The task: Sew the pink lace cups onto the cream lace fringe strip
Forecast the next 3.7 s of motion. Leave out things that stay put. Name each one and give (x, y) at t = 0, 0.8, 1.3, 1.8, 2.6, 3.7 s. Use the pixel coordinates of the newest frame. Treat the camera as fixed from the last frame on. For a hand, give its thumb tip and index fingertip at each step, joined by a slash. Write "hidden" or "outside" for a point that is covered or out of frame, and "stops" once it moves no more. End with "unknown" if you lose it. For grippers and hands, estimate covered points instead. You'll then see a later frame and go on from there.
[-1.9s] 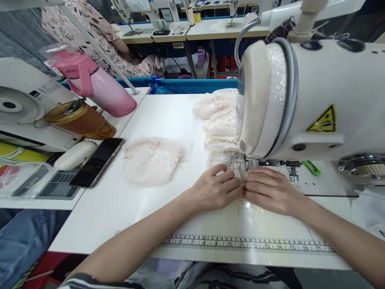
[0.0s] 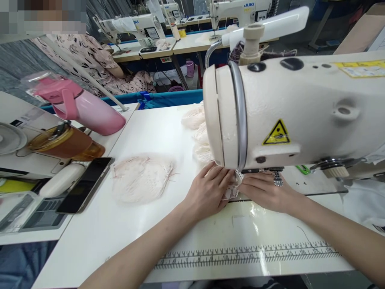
pink lace cup: (233, 186) (231, 183) (230, 180) (227, 172) (223, 166) (218, 164)
left hand: (229, 192)/(233, 175) (230, 189)/(232, 184) (226, 182)/(229, 181) (226, 184)/(231, 177) (229, 185)/(235, 175) (227, 185)/(232, 173)
right hand: (249, 185)/(244, 191) (246, 187)/(236, 189) (247, 183)/(235, 184) (248, 181)/(236, 178) (255, 182)/(242, 174) (243, 183)/(238, 172)

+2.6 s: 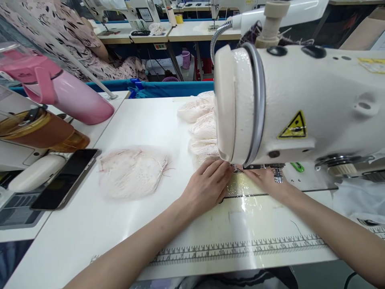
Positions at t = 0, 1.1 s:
right hand: (252, 178)/(239, 171) (241, 179)/(236, 169)

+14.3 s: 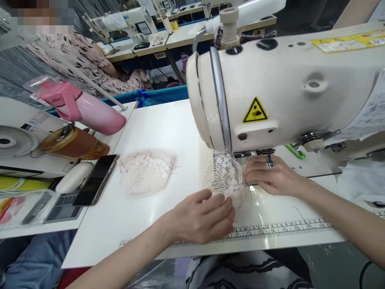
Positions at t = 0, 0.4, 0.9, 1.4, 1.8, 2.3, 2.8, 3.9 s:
cream lace fringe strip with sewn cups: (209, 169) (209, 172) (210, 160) (210, 163) (210, 165) (209, 164) (207, 159) (213, 175)
pink lace cup: (229, 180) (229, 182) (230, 173) (225, 173) (226, 172) (228, 173) (230, 176) (230, 182)
left hand: (232, 220)/(233, 210) (219, 222)/(227, 215) (232, 188)/(238, 186) (230, 184)/(237, 185) (227, 187)/(237, 184) (230, 185)/(241, 179) (245, 197)/(240, 177) (214, 151)/(214, 156)
right hand: (257, 174)/(247, 183) (253, 186)/(249, 191) (252, 186)/(252, 187) (248, 181)/(242, 184) (248, 178)/(239, 181) (249, 177)/(243, 177) stops

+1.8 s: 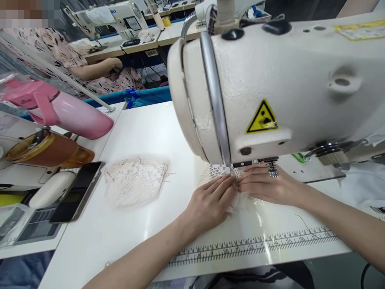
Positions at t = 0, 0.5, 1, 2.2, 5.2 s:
cream lace fringe strip with sewn cups: (206, 173) (205, 171) (203, 166) (209, 183) (198, 146)
pink lace cup: (224, 180) (226, 181) (229, 184) (229, 191) (232, 177)
left hand: (225, 197)/(237, 193) (229, 194)/(241, 187) (246, 209)/(239, 186) (211, 157)/(210, 162) (229, 183)/(234, 170)
right hand: (248, 187)/(239, 191) (250, 185)/(243, 185) (250, 183)/(243, 181) (249, 186)/(242, 184) (249, 171)/(234, 171)

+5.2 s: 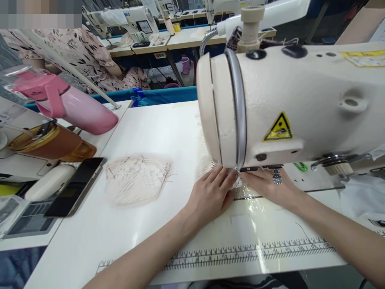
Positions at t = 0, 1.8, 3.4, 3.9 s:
cream lace fringe strip with sewn cups: (203, 149) (206, 137) (203, 140) (203, 141)
pink lace cup: (235, 181) (228, 179) (228, 176) (228, 173)

